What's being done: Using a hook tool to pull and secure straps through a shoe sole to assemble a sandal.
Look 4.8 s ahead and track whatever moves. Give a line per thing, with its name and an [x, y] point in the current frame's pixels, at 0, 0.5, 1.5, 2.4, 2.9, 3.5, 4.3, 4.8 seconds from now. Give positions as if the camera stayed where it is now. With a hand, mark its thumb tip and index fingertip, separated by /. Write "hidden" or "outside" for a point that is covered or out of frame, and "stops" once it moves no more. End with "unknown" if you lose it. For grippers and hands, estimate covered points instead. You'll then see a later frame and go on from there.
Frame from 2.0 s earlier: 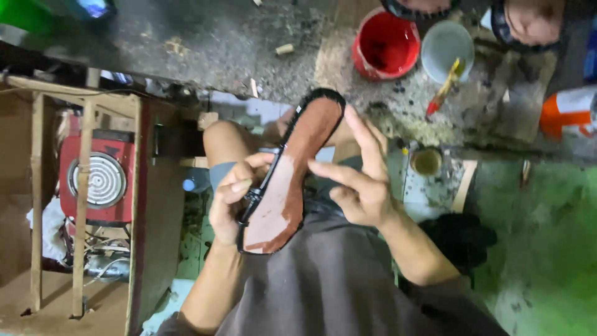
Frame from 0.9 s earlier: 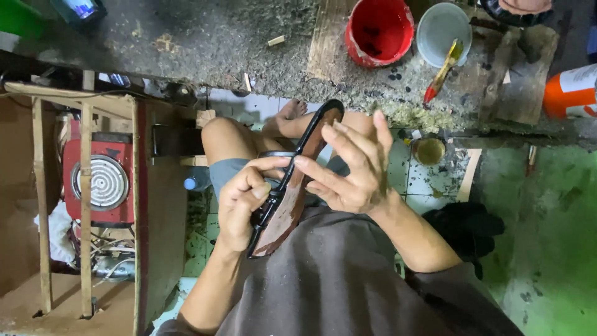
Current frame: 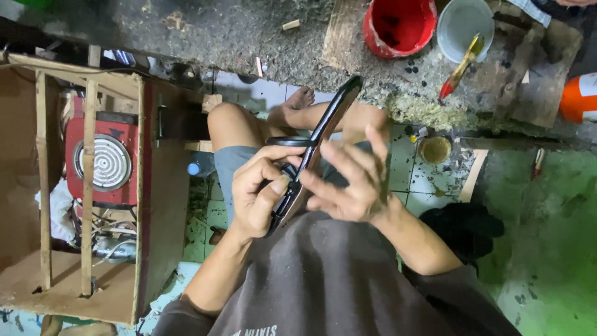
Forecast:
black strappy sandal with brown underside: [310, 159] [308, 152] [312, 149] [275, 153] [286, 150] [306, 152] [299, 151] [286, 154]
left hand: [282, 180]/[283, 192] [285, 175]/[285, 187] [298, 175]/[292, 187] [231, 145]/[264, 135] [243, 143]/[272, 140] [267, 157]/[275, 164] [260, 152]/[267, 161] [247, 149]/[267, 135]
right hand: [309, 206]/[296, 179] [320, 214]/[298, 188] [322, 222]/[341, 184] [386, 59]/[386, 25] [403, 90]/[389, 60] [319, 221]/[296, 189] [322, 169]/[309, 126] [403, 18]/outside

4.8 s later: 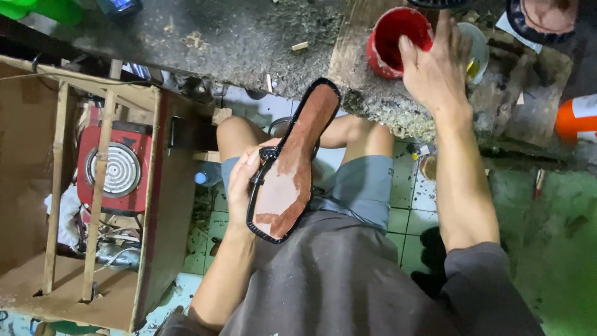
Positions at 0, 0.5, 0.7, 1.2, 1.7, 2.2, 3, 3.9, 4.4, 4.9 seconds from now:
black strappy sandal with brown underside: [293, 162] [309, 158] [313, 158] [315, 159] [317, 160] [314, 159] [288, 148] [303, 151] [315, 151] [318, 156]
left hand: [256, 156]/[276, 144] [278, 161]/[281, 170] [284, 163]/[287, 171] [287, 165]/[289, 175] [290, 168]/[292, 176] [288, 164]/[291, 175] [277, 178]/[259, 144] [294, 167]/[279, 144] [301, 169]/[293, 153] [299, 166]/[301, 160]
right hand: [404, 42]/[444, 12] [319, 184]/[305, 164] [321, 197]/[307, 162] [321, 209]/[305, 182] [321, 213]/[307, 188] [315, 208]/[306, 182] [411, 41]/[409, 26] [316, 191]/[292, 158] [317, 215]/[300, 180] [345, 200]/[325, 166]

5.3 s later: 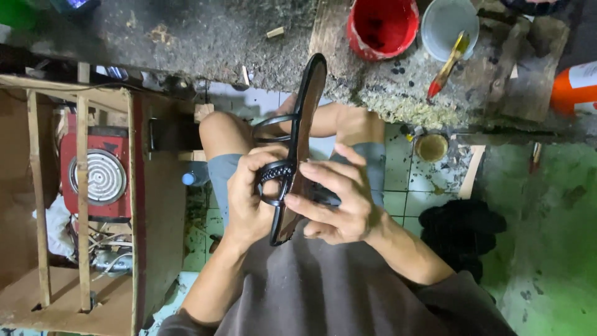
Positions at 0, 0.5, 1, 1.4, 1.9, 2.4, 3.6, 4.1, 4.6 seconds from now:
black strappy sandal with brown underside: [298, 151] [300, 149] [299, 144] [301, 146] [295, 143] [296, 145] [275, 142] [282, 139] [263, 134]
left hand: [278, 175]/[280, 161] [279, 180]/[281, 160] [280, 161]/[286, 156] [285, 164]/[287, 157] [274, 159]/[284, 156] [275, 160]/[280, 152] [255, 163]/[252, 148] [267, 156]/[276, 152] [257, 166]/[251, 171]
right hand: [306, 238]/[286, 206] [306, 217]/[293, 191] [339, 193]/[308, 188] [328, 203]/[299, 183] [342, 204]/[306, 200] [301, 228]/[287, 204] [328, 170]/[368, 123] [304, 237]/[327, 191] [332, 126]/[327, 95]

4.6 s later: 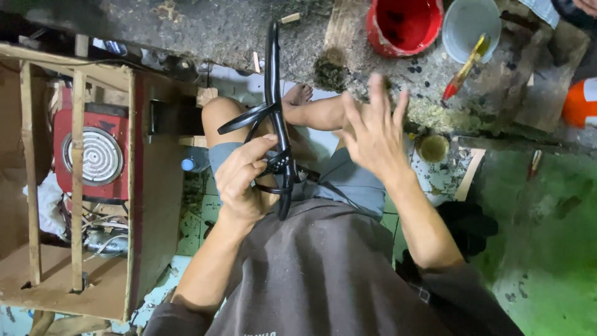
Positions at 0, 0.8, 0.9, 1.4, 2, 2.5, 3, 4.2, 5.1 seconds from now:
black strappy sandal with brown underside: [279, 129] [293, 139] [295, 136] [283, 128] [305, 128] [291, 129] [312, 133] [280, 123] [318, 127]
left hand: [271, 162]/[264, 166] [286, 157]/[284, 156] [284, 152]/[287, 155] [275, 168]/[270, 168] [296, 158]/[288, 162] [289, 163]/[278, 166] [296, 156]/[280, 170] [252, 121]/[232, 108] [300, 142]/[288, 167]
right hand: [342, 123]/[342, 91] [309, 228]/[356, 192] [301, 220]/[339, 191] [374, 108]/[409, 72] [300, 155]/[349, 99] [333, 178]/[341, 124] [322, 198]/[318, 162] [354, 145]/[385, 108] [330, 195]/[382, 155]

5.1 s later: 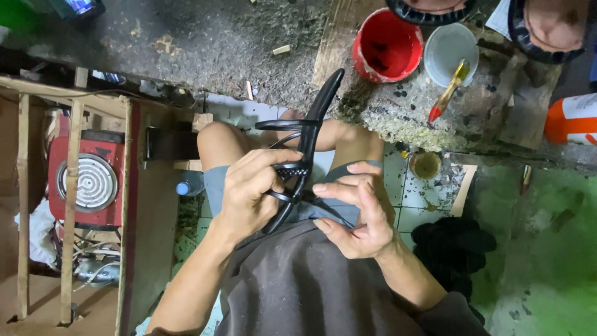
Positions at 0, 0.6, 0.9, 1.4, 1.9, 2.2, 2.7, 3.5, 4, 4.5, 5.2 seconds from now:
black strappy sandal with brown underside: [304, 154] [299, 170] [304, 169] [309, 178] [290, 154] [293, 150] [278, 175] [285, 175] [296, 181] [295, 180] [279, 188]
left hand: [287, 168]/[276, 194] [285, 190]/[275, 200] [282, 187]/[280, 209] [291, 186]/[284, 208] [266, 177]/[267, 200] [274, 169]/[270, 190] [253, 180]/[245, 184] [262, 193]/[255, 198] [273, 196]/[271, 210] [270, 191]/[270, 198] [264, 190]/[251, 190]
right hand: [319, 220]/[364, 181] [333, 200]/[371, 162] [315, 221]/[353, 180] [313, 226]/[303, 212] [356, 180]/[375, 154] [332, 189]/[360, 159] [403, 51]/[393, 32] [310, 206]/[293, 172] [307, 229]/[286, 198] [307, 255]/[282, 227] [395, 50]/[383, 29]

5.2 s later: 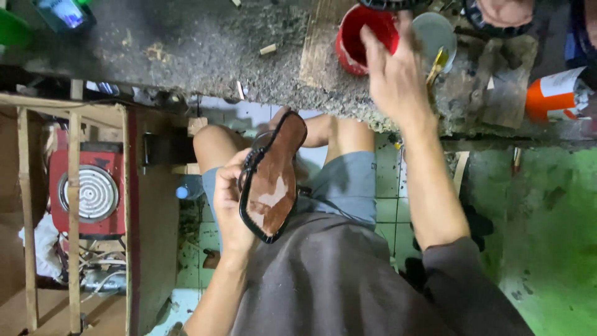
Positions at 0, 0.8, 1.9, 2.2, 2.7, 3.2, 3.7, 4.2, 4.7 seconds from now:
black strappy sandal with brown underside: [273, 175] [271, 168] [288, 194] [293, 201] [286, 185] [276, 176] [295, 180] [307, 193] [306, 187]
left hand: [259, 179]/[247, 179] [249, 179]/[251, 181] [266, 192]/[274, 192] [274, 188]/[284, 187] [270, 174]/[262, 170] [249, 165]/[255, 161] [286, 155]/[297, 152] [301, 155]/[309, 156] [298, 157]/[308, 158]
right hand: [373, 39]/[362, 20] [297, 242]/[269, 219] [296, 244]/[276, 209] [299, 261]/[278, 231] [368, 68]/[359, 52] [397, 44]/[375, 53] [307, 206]/[285, 181] [320, 224]/[297, 189] [328, 229]/[304, 202]

